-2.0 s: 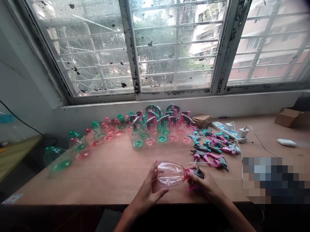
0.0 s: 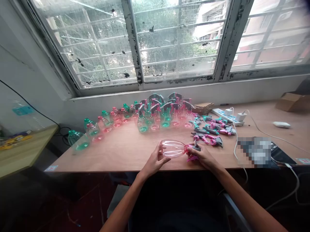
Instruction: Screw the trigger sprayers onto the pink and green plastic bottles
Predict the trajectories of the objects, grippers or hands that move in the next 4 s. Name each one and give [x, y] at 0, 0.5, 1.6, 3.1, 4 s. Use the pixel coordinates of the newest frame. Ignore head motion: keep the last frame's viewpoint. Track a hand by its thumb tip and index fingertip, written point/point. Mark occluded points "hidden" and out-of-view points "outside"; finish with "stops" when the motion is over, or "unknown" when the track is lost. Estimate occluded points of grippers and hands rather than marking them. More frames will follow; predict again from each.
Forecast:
left hand: [170, 158]/[163, 140] [172, 161]/[164, 140] [172, 160]/[161, 138] [167, 154]/[167, 145] [172, 167]/[171, 150]
right hand: [188, 148]/[188, 148] [188, 148]/[187, 148] [187, 148]/[187, 148] [190, 144]/[188, 152] [187, 145]/[193, 158]

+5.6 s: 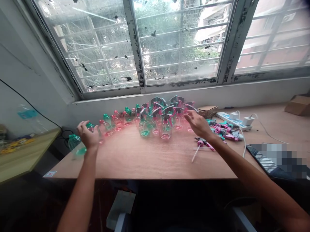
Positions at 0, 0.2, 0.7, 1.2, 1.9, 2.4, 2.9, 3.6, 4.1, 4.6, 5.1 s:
pink plastic bottle: [95, 137] [97, 137] [135, 160] [167, 152] [172, 159] [172, 157] stops
pink and grey trigger sprayer: [221, 147] [221, 147] [221, 147] [228, 159] [214, 159] [196, 160] stops
right hand: [185, 115]/[185, 113] [213, 122]/[211, 120] [222, 157]/[220, 145] [225, 163]/[222, 156] [210, 160]/[207, 157] [190, 154]/[189, 158] [189, 160]/[189, 159] stops

